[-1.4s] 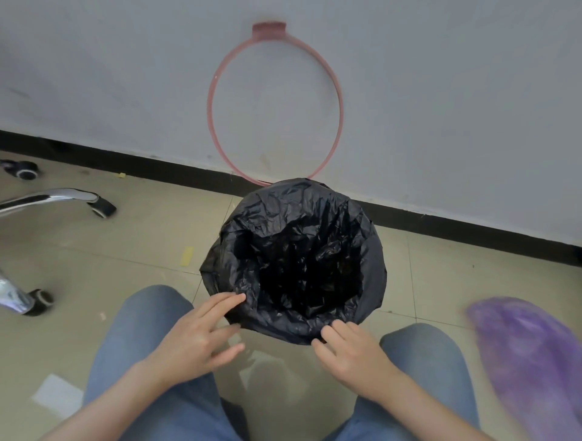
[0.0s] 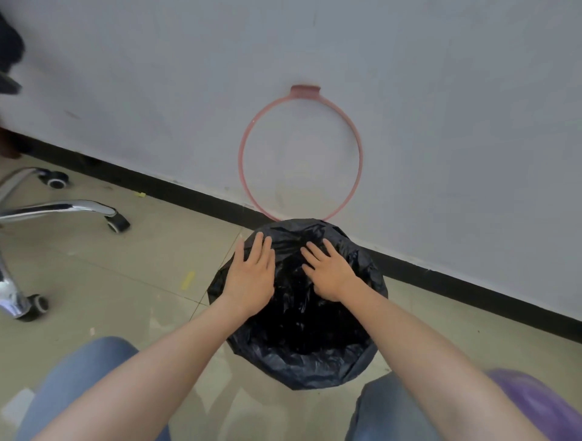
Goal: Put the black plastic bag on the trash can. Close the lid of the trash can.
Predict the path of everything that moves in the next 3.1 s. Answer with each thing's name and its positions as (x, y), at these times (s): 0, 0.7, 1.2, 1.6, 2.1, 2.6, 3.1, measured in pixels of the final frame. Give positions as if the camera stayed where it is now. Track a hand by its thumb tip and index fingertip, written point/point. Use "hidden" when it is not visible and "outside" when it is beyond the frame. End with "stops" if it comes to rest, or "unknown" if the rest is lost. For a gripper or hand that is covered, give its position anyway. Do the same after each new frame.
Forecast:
black plastic bag: (298, 303) (309, 302) (309, 286) (301, 276) stops
pink ring lid of the trash can: (301, 157) (301, 157) (301, 157) (301, 157) (339, 151) (307, 263) (303, 263)
left hand: (274, 277)/(274, 242) (260, 285)/(238, 247) (258, 251)/(236, 234) (270, 266)/(250, 238) (271, 266)/(248, 237) (225, 245)/(224, 230) (271, 289)/(260, 281)
right hand: (311, 281)/(301, 260) (346, 368)/(333, 343) (309, 361)/(310, 342) (337, 211)/(348, 185) (374, 150)/(403, 130) (336, 313)/(331, 300) (320, 354)/(325, 327)

